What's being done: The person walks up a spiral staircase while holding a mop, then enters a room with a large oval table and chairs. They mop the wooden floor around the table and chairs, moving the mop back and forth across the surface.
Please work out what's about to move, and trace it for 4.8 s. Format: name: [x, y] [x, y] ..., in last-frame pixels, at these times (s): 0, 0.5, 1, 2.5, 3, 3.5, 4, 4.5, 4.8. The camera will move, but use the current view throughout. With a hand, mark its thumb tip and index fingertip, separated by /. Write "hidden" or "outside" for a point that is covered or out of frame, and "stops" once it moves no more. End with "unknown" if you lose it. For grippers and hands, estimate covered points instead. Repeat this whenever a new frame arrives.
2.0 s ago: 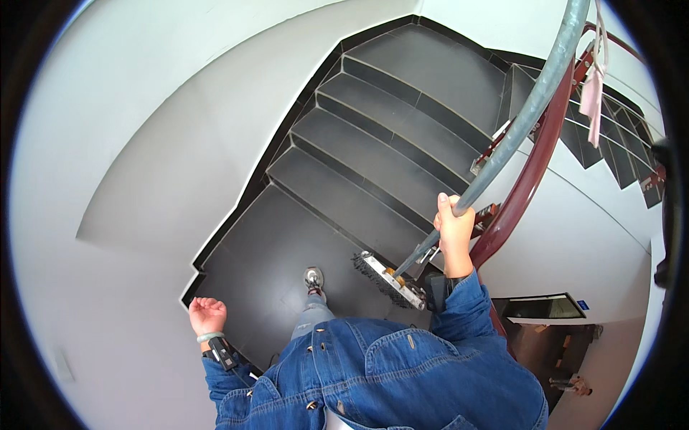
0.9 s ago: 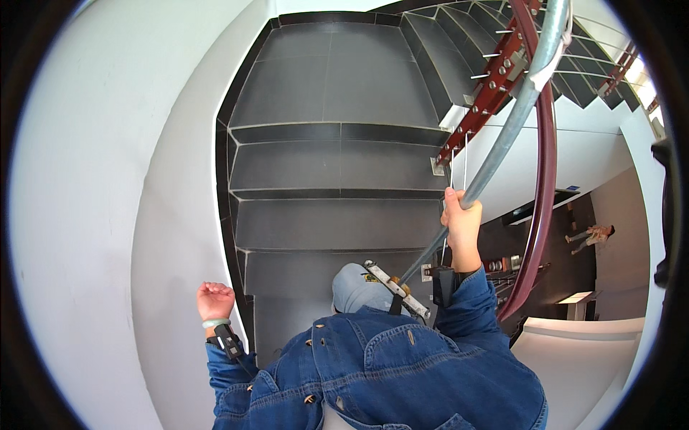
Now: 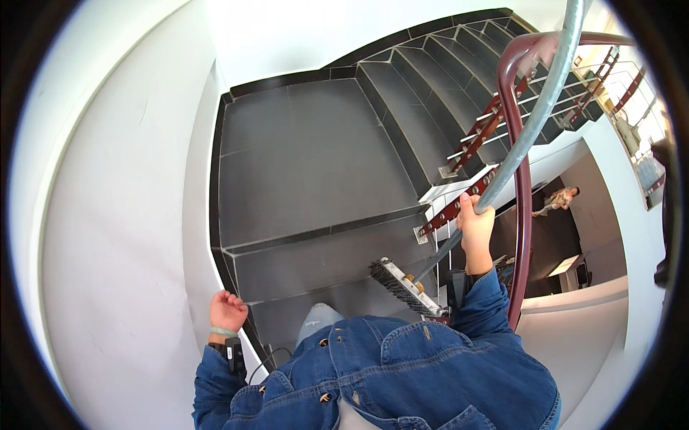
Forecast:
grey string mop with metal handle and green tip: [482, 204] [485, 147] [473, 48] [504, 10] outside [555, 5] [576, 2] [583, 12] [592, 14]
left hand: [223, 288]/[225, 295] [239, 159]/[239, 163] [207, 88]/[207, 89] outside outside outside outside outside outside
right hand: [463, 192]/[463, 207] [467, 136]/[467, 149] [456, 43]/[463, 52] [499, 10]/[496, 10] outside [551, 6]/[549, 5] [573, 3]/[570, 1] [581, 14]/[578, 11] [590, 14]/[588, 13]

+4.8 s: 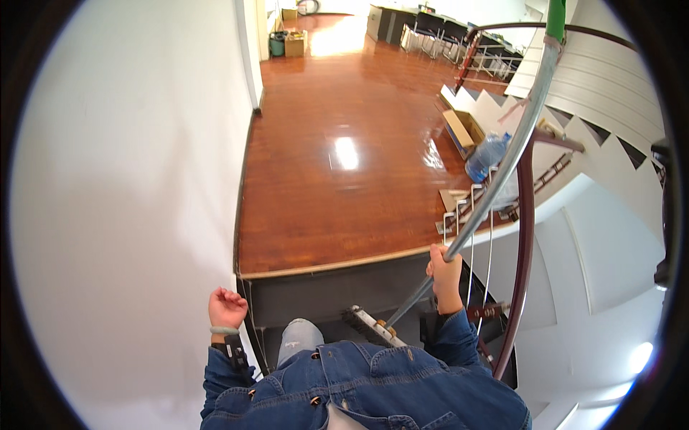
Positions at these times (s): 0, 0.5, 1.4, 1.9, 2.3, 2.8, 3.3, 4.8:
grey string mop with metal handle and green tip: [450, 254] [468, 154] [464, 47] [458, 38] [448, 22] [432, 15] [429, 11] [464, 18]
left hand: [221, 287]/[221, 294] [214, 200]/[213, 203] [250, 54]/[250, 53] [269, 43]/[269, 42] [306, 22]/[306, 21] [322, 11]/[323, 10] [337, 10]/[337, 10] [420, 11]/[420, 10]
right hand: [432, 245]/[434, 258] [449, 145]/[451, 158] [450, 43]/[452, 48] [448, 35]/[448, 39] [440, 22]/[439, 24] [426, 14]/[425, 16] [425, 11]/[424, 12] [464, 19]/[461, 18]

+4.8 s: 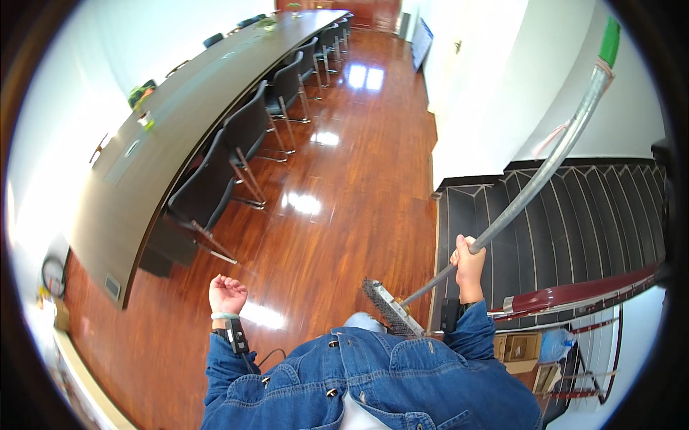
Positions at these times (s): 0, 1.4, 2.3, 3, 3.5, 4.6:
grey string mop with metal handle and green tip: [475, 247] [420, 68] [409, 39] [410, 32] [409, 25] [403, 18]
left hand: [221, 275]/[221, 281] [313, 65]/[312, 66] [330, 40]/[330, 40] [349, 25]/[349, 24] [353, 24]/[353, 24] [358, 16]/[358, 16]
right hand: [460, 235]/[463, 253] [416, 67]/[414, 70] [406, 39]/[405, 41] [407, 32]/[406, 33] [406, 26]/[405, 26] [400, 18]/[400, 19]

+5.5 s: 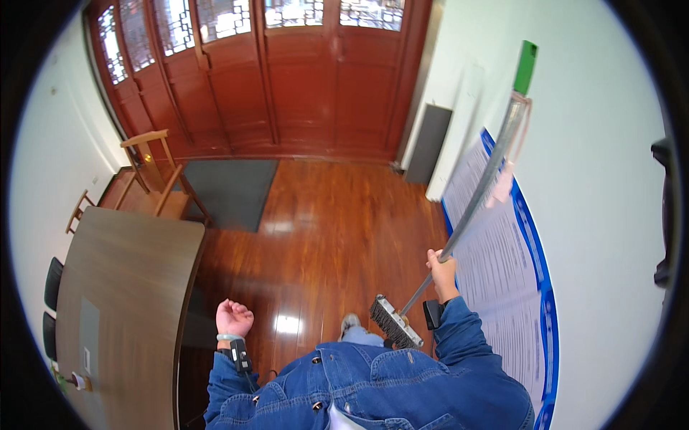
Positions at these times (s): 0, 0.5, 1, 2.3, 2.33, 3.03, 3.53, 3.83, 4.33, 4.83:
grey string mop with metal handle and green tip: [445, 256] [366, 144] [338, 178] [376, 220] [374, 217] [328, 156] [383, 168] [406, 203] [446, 296] [455, 237]
left hand: [228, 298]/[228, 305] [262, 176]/[264, 182] [319, 192]/[327, 200] [429, 253]/[429, 255] [425, 248]/[424, 250] [355, 179]/[355, 181] [413, 200]/[411, 202] [430, 248]/[427, 251] [453, 363]/[450, 365] [457, 285]/[455, 286]
right hand: [430, 250]/[432, 260] [351, 146]/[358, 149] [341, 188]/[343, 186] [436, 250]/[433, 240] [432, 244]/[428, 236] [360, 169]/[360, 168] [414, 189]/[415, 189] [432, 241]/[436, 239] [457, 362]/[464, 355] [465, 282]/[469, 275]

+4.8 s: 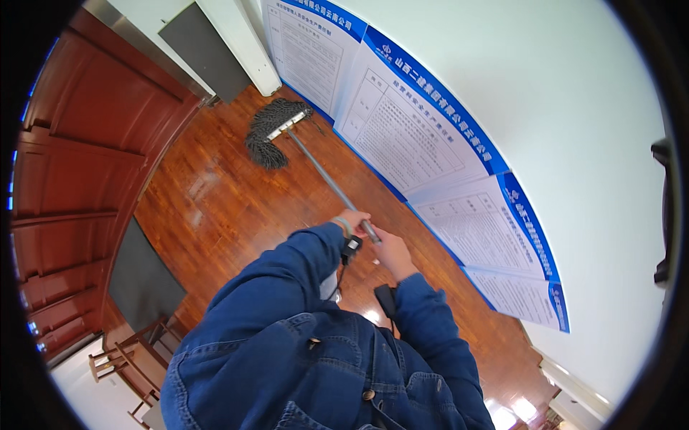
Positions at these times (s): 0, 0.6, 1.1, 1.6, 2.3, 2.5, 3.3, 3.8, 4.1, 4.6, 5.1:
grey string mop with metal handle and green tip: [320, 170] [349, 202] [439, 271] [321, 287] [206, 343] [227, 329] [350, 309] [227, 362] [226, 386] [305, 365] [402, 345]
left hand: [370, 217]/[368, 220] [398, 226]/[395, 233] [466, 259]/[470, 265] [358, 250]/[365, 257] [238, 327]/[244, 320] [256, 310]/[266, 304] [406, 264]/[411, 261] [244, 341]/[245, 337] [262, 379]/[262, 376] [322, 340]/[331, 327] [433, 303]/[437, 301]
right hand: [374, 247]/[373, 228] [429, 276]/[428, 260] [528, 310]/[526, 304] [429, 305]/[424, 296] [256, 343]/[254, 337] [295, 344]/[291, 335] [461, 309]/[460, 307] [248, 359]/[250, 355] [256, 378]/[259, 374] [387, 365]/[381, 360] [496, 358]/[497, 357]

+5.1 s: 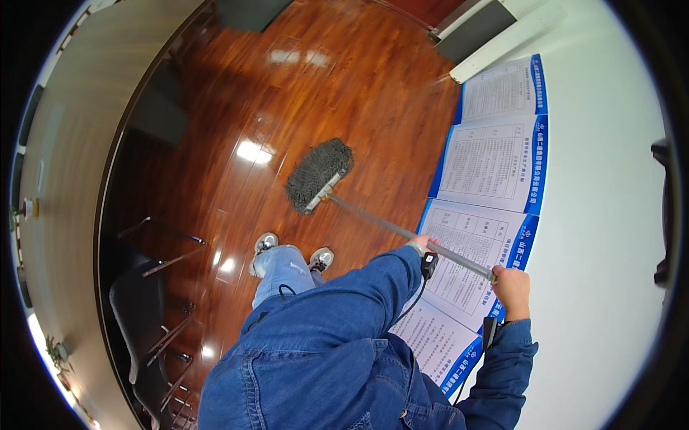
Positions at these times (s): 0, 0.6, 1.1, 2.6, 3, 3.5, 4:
grey string mop with metal handle and green tip: [382, 223] [227, 167] [247, 214] [131, 220] [213, 261] [346, 359] [376, 311]
left hand: [426, 233]/[428, 236] [264, 171]/[267, 174] [293, 229]/[295, 230] [181, 263]/[184, 259] [248, 272]/[257, 273] [356, 386]/[352, 386] [362, 334]/[360, 330]
right hand: [497, 277]/[498, 276] [309, 201]/[312, 202] [341, 295]/[340, 290] [169, 239]/[176, 239] [304, 307]/[305, 296] outside [356, 389]/[361, 386]

